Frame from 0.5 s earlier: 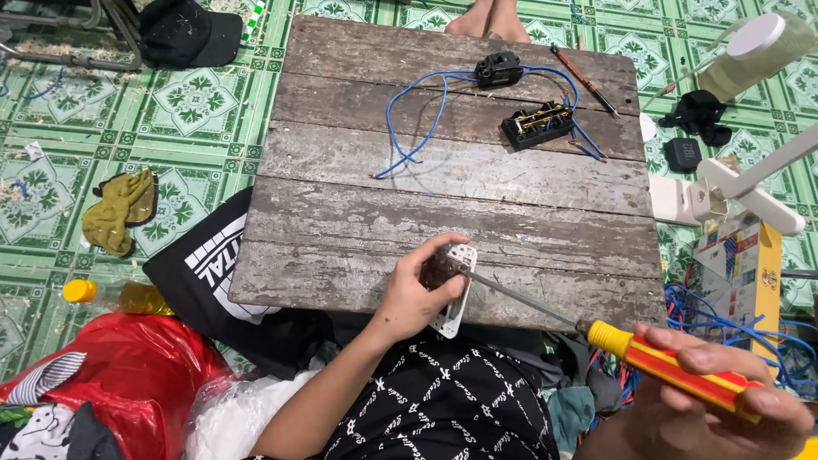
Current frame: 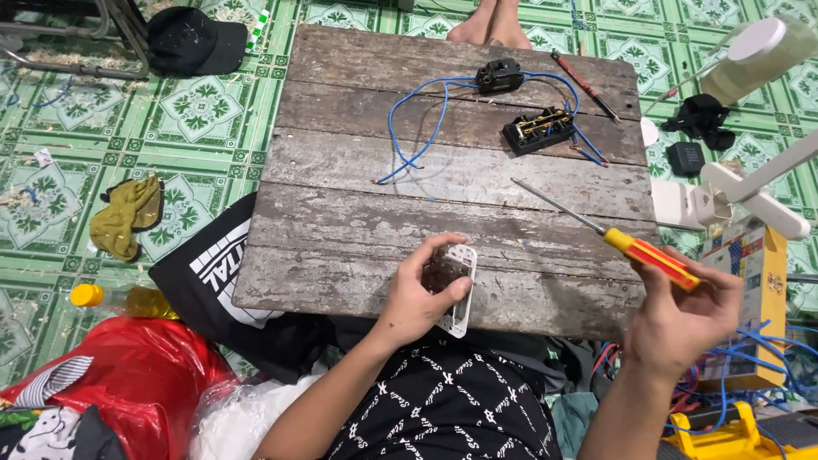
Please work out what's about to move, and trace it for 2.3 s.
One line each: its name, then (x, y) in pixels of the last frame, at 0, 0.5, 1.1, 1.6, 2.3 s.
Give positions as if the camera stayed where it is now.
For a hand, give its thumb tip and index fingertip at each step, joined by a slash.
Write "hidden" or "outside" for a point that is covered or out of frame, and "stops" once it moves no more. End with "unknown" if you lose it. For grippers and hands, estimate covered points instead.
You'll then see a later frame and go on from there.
screwdriver with red and yellow handle: (616, 239) (572, 232) (576, 219) stops
white and brown electrical socket: (452, 285) (452, 286) (449, 281) (448, 277) (448, 268)
small screw: hidden hidden hidden (502, 196) (488, 249)
right hand: (648, 264)/(693, 268) (572, 247)/(585, 242) (522, 208)/(523, 205) (507, 203)/(513, 196) (492, 253)/(495, 253)

